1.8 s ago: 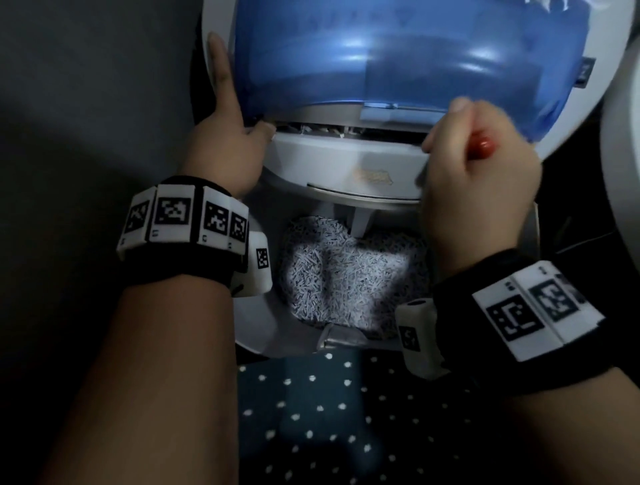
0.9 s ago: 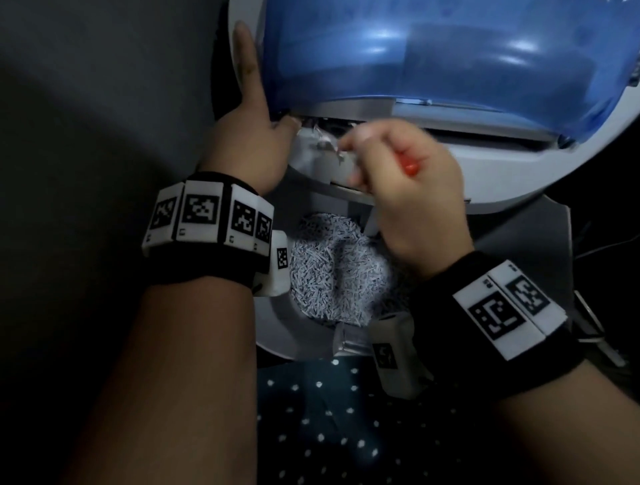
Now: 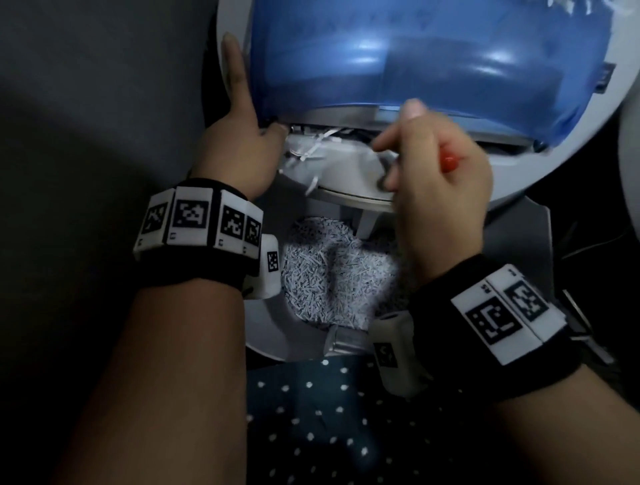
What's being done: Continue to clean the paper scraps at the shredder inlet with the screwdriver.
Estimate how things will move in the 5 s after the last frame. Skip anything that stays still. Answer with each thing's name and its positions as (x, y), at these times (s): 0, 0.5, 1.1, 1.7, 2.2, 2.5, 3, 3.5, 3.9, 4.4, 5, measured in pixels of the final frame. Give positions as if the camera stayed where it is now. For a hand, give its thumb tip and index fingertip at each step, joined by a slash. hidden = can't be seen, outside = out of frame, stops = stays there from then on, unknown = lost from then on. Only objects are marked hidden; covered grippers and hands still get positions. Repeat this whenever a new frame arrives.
red-handled screwdriver: (444, 159) (409, 168) (478, 156) (550, 157) (527, 157) (493, 158) (401, 163) (428, 162) (411, 155) (395, 137) (388, 144)
right hand: (412, 100)/(374, 150) (383, 142)/(374, 150) (449, 134)/(450, 149) (532, 130)/(532, 148) (487, 133)/(489, 143) (454, 138)/(456, 141) (372, 137)/(383, 145) (395, 125)/(396, 140) (379, 122)/(380, 137) (400, 107)/(401, 136) (396, 123)/(387, 133)

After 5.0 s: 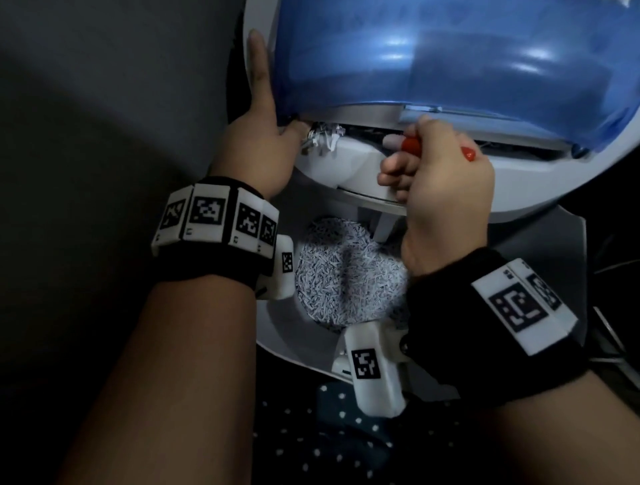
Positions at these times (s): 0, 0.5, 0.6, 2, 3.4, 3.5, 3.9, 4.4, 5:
red-handled screwdriver: (410, 146) (431, 155) (418, 155) (409, 146) (366, 152) (389, 154) (398, 154) (439, 153) (496, 172)
right hand: (419, 124)/(409, 135) (402, 120)/(398, 141) (389, 118)/(383, 143) (378, 106)/(367, 149) (345, 139)/(328, 125) (368, 143)/(352, 132) (376, 146)/(363, 146) (411, 113)/(392, 156) (483, 134)/(463, 167)

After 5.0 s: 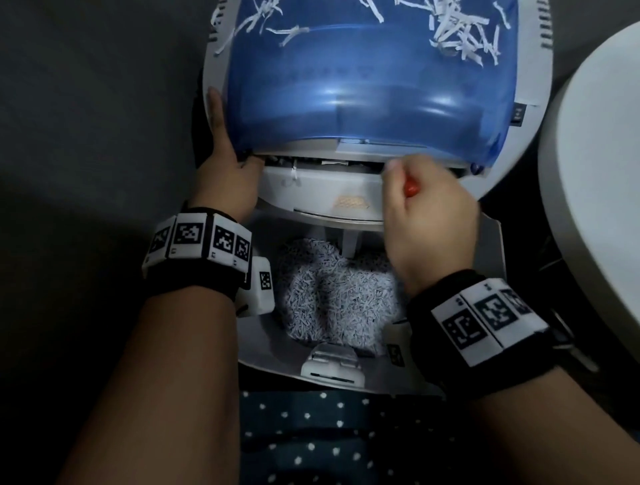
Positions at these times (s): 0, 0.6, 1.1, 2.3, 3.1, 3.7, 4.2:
red-handled screwdriver: (410, 186) (391, 181) (362, 185) (351, 170) (369, 162) (310, 187) (327, 178)
right hand: (395, 158)/(388, 184) (366, 148)/(353, 181) (337, 149)/(335, 191) (318, 135)/(298, 167) (345, 127)/(322, 167) (287, 167)/(279, 175) (309, 167)/(296, 166)

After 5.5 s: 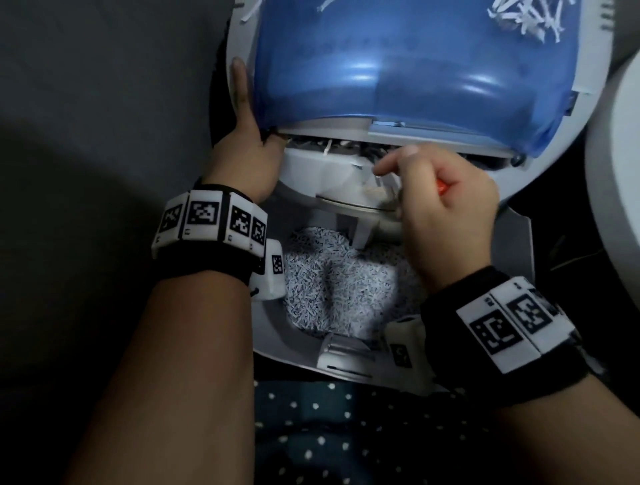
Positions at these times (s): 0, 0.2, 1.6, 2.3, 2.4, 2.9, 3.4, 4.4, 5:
red-handled screwdriver: (439, 186) (527, 187) (403, 178) (384, 176) (438, 174) (438, 174) (423, 174) (351, 181) (385, 168)
right hand: (410, 146)/(377, 172) (502, 153)/(457, 172) (384, 157)/(389, 161) (363, 165)/(368, 163) (406, 154)/(409, 161) (425, 161)/(421, 156) (411, 162)/(406, 154) (334, 181)/(329, 176) (362, 169)/(357, 166)

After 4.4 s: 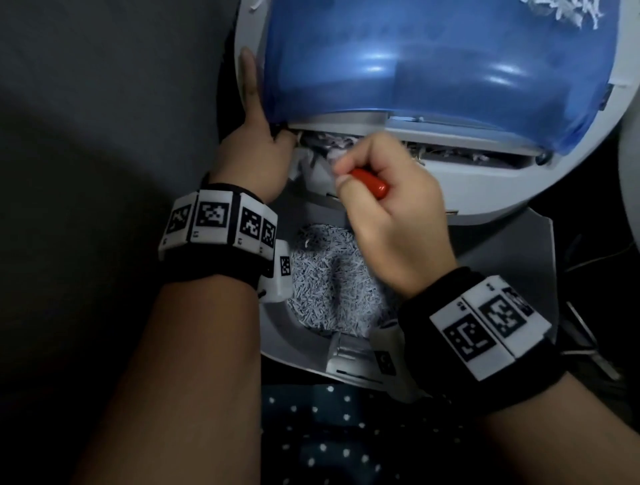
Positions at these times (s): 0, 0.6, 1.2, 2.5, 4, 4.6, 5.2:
red-handled screwdriver: (365, 180) (403, 167) (457, 165) (387, 160) (422, 148) (368, 169) (356, 164)
left hand: (284, 131)/(237, 50) (283, 128)/(236, 51) (283, 126)/(234, 50) (285, 127)/(237, 51) (284, 126)/(235, 49) (293, 119)/(232, 47) (288, 129)/(234, 46)
right hand: (347, 180)/(342, 175) (378, 167)/(373, 164) (419, 160)/(415, 172) (370, 143)/(360, 147) (400, 135)/(383, 142) (354, 160)/(343, 150) (340, 154)/(328, 147)

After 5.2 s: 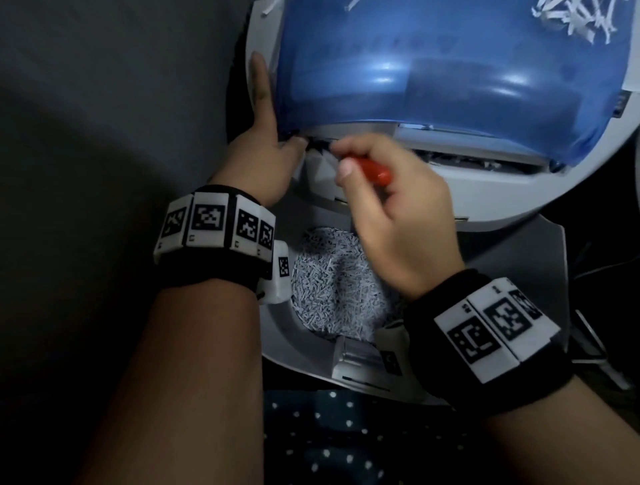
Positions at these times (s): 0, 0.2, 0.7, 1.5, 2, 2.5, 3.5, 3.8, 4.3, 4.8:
red-handled screwdriver: (368, 169) (417, 156) (355, 176) (409, 161) (545, 148) (579, 170) (486, 177) (501, 174) (540, 167) (467, 174)
right hand: (352, 159)/(339, 151) (394, 147)/(380, 149) (345, 167)/(336, 147) (389, 153)/(374, 151) (532, 107)/(487, 148) (552, 136)/(508, 161) (460, 140)/(436, 178) (499, 141)/(468, 186) (532, 124)/(490, 173) (434, 135)/(411, 174)

